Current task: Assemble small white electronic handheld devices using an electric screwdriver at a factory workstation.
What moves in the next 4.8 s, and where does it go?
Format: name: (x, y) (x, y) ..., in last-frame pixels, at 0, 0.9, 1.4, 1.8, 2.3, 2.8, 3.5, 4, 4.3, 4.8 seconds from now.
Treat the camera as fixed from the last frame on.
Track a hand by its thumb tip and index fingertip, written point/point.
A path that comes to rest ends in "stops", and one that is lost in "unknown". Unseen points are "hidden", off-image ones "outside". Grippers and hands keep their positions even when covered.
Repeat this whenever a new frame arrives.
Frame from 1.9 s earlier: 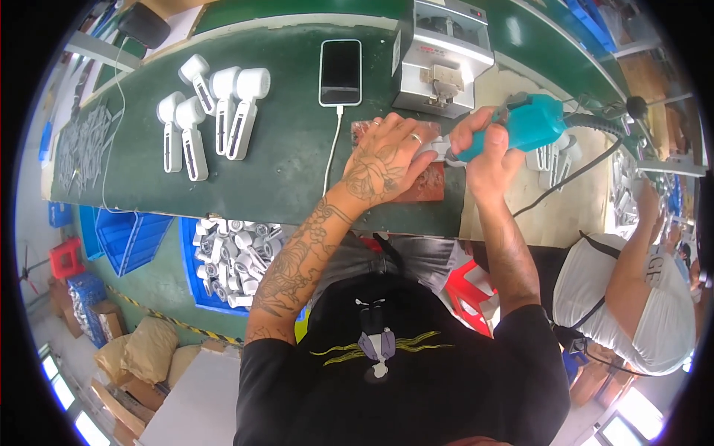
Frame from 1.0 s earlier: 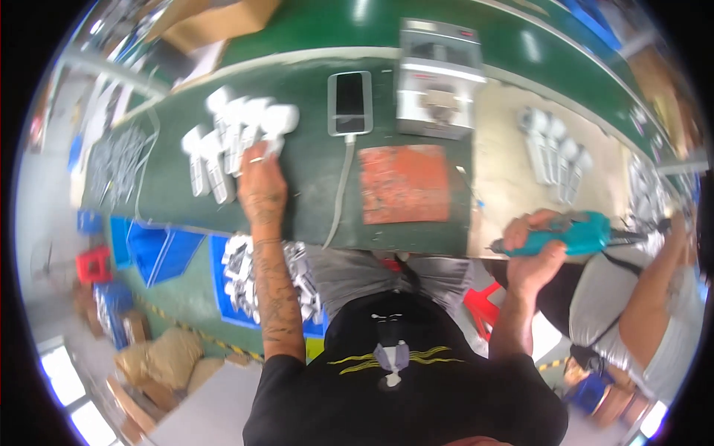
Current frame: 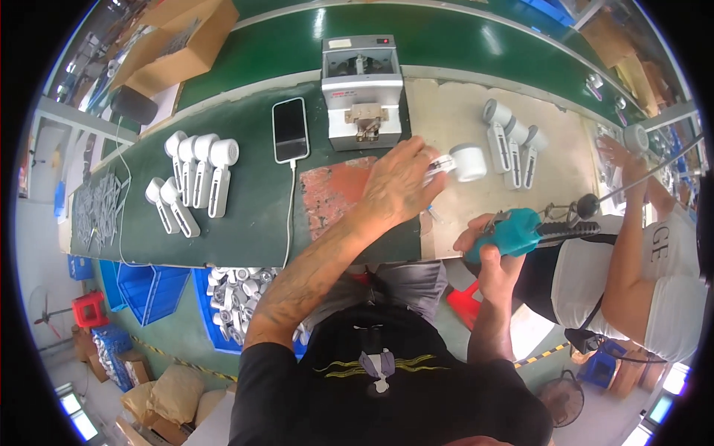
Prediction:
teal electric screwdriver: (505, 235) (436, 102) (396, 77) (420, 104) (416, 112) (416, 104) (412, 88) (433, 135) (430, 143) (452, 167)
white handheld fan: (448, 165) (375, 187) (370, 185) (372, 185) (373, 186) (372, 184) (375, 185) (380, 183) (379, 185) (382, 201)
left hand: (437, 174)/(431, 154) (379, 188)/(373, 175) (385, 195)/(377, 170) (384, 195)/(376, 167) (385, 197)/(372, 172) (383, 195)/(372, 171) (365, 201)/(375, 167) (374, 188)/(375, 170) (375, 190)/(375, 171) (374, 214)/(375, 199)
right hand: (486, 253)/(477, 221) (417, 96)/(395, 92) (370, 78)/(368, 84) (387, 103)/(381, 107) (389, 111)/(385, 124) (391, 101)/(383, 112) (386, 85)/(380, 94) (407, 133)/(397, 131) (402, 146)/(397, 147) (450, 168)/(421, 160)

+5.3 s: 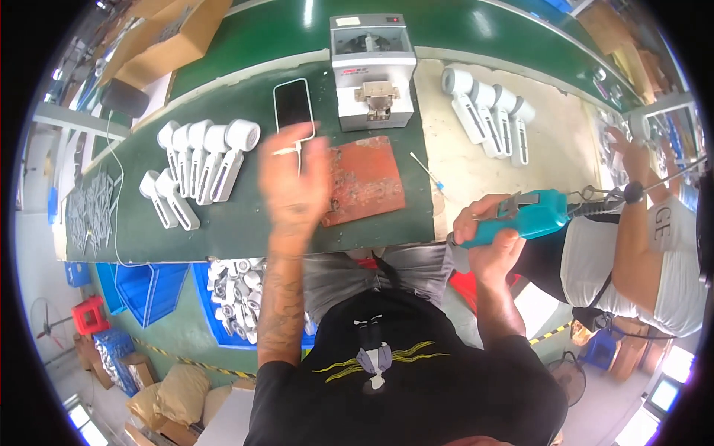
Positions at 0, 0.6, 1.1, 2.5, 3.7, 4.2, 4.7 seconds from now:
teal electric screwdriver: (517, 221) (532, 237) (510, 209) (446, 89) (417, 55) (451, 103) (445, 116)
white handheld fan: (463, 104) (461, 105) (405, 157) (390, 162) stops
left hand: (327, 146)/(319, 129) (471, 110)/(447, 105) (403, 175)/(398, 153) (383, 162)/(385, 150) (382, 167)/(385, 148) (387, 171)/(386, 147) (387, 174)/(385, 150)
right hand: (517, 240)/(477, 206) (528, 261)/(489, 223) (504, 228)/(467, 197) (417, 82)/(406, 86) (392, 52)/(386, 59) (424, 97)/(410, 99) (418, 121)/(408, 123)

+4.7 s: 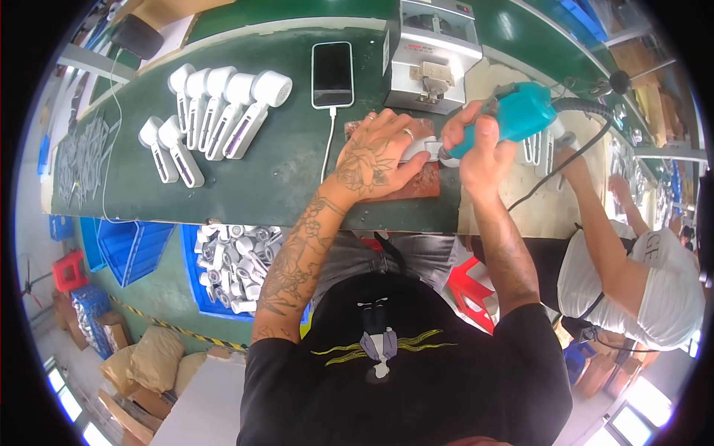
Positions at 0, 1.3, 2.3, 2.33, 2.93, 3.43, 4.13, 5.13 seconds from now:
teal electric screwdriver: (508, 118) (547, 231) (547, 186) (547, 178) (489, 50) (504, 83) (493, 82) (491, 54)
white handheld fan: (428, 148) (252, 103) stops
white handheld fan: (523, 124) (523, 124) (449, 163) (446, 163) (430, 146) stops
left hand: (424, 159)/(424, 135) (368, 103)/(354, 81) (438, 164)/(437, 148) (432, 164)/(433, 146) (433, 159)/(428, 132) (432, 159)/(427, 130) (432, 160)/(422, 132) (424, 152)/(426, 132)
right hand: (487, 117)/(464, 114) (545, 250)/(511, 205) (545, 194)/(509, 161) (549, 186)/(508, 152) (463, 43)/(448, 46) (488, 73)/(463, 71) (472, 76)/(453, 85) (463, 45)/(450, 43)

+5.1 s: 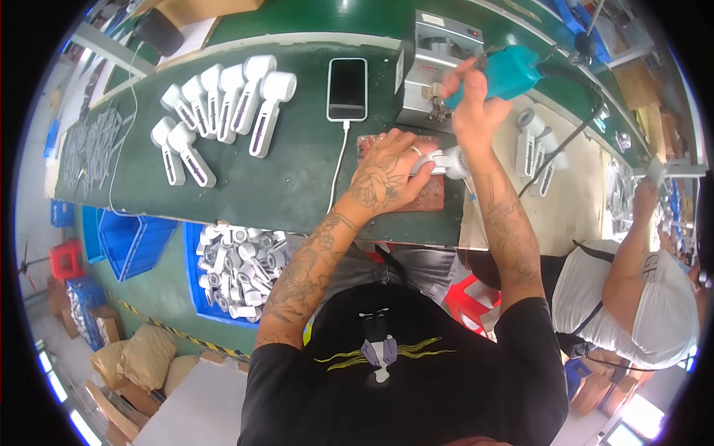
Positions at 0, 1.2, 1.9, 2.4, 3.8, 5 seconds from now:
teal electric screwdriver: (496, 76) (509, 136) (557, 233) (546, 246) (539, 123) (514, 99)
white handheld fan: (436, 163) (435, 161) (346, 130) (292, 106) stops
white handheld fan: (527, 142) (527, 142) (527, 142) (527, 142) (440, 175) (440, 161)
left hand: (430, 167)/(433, 148) (432, 168)/(433, 149) (343, 155)/(335, 133) (497, 159)/(496, 128) (436, 182)/(431, 168) (442, 175)/(431, 148)
right hand: (471, 68)/(459, 65) (491, 134)/(471, 131) (575, 246)/(537, 206) (544, 265)/(514, 224) (534, 121)/(498, 101) (490, 85)/(471, 88)

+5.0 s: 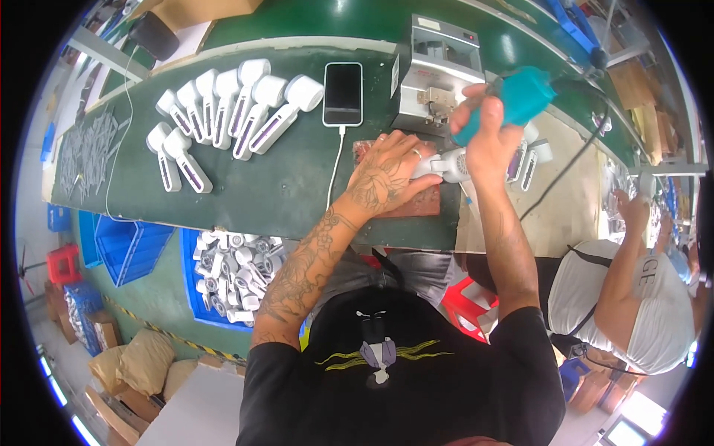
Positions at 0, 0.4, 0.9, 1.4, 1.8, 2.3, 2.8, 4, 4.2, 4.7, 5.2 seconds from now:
teal electric screwdriver: (509, 104) (500, 115) (499, 107) (495, 82) (519, 133) (507, 142) (540, 198) (541, 274) (547, 273) (543, 268) (540, 250)
white handheld fan: (435, 166) (433, 166) (432, 167) (433, 167) (434, 166) (434, 165) (431, 189) (153, 182) stops
white handheld fan: hidden hidden hidden hidden hidden hidden hidden (499, 113) (499, 113) (496, 117) (478, 162)
left hand: (437, 180)/(427, 153) (438, 183)/(427, 154) (437, 180)/(428, 153) (428, 169)/(431, 150) (429, 171)/(431, 151) (432, 176)/(424, 156) (418, 195)/(415, 176) (521, 160)/(507, 132) (521, 159)/(507, 132) (516, 154)/(507, 137) (473, 179)/(475, 155)
right hand: (485, 90)/(466, 93) (484, 109)/(465, 111) (485, 99)/(462, 106) (474, 73)/(457, 73) (502, 122)/(478, 117) (487, 141)/(468, 138) (547, 197)/(510, 173) (532, 292)/(513, 251) (537, 293)/(519, 250) (532, 289)/(517, 246) (528, 266)/(515, 229)

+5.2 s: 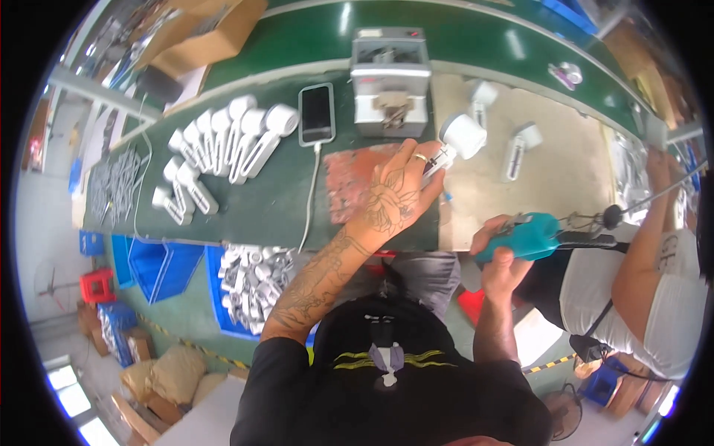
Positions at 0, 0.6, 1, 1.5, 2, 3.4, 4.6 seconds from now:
teal electric screwdriver: (520, 239) (498, 196) (440, 67) (423, 74) (432, 98) (448, 116) (497, 223)
white handheld fan: (444, 155) (405, 179) (402, 168) (399, 168) (398, 170) (399, 169) (372, 165)
left hand: (439, 173)/(435, 148) (393, 190)/(392, 173) (390, 170)/(393, 155) (389, 169)/(391, 157) (391, 170)/(391, 157) (387, 169)/(391, 157) (355, 176)/(360, 173)
right hand: (501, 257)/(494, 219) (485, 207)/(460, 176) (418, 60)/(405, 64) (401, 71)/(395, 83) (407, 98)/(403, 106) (421, 114)/(414, 114) (500, 239)/(475, 200)

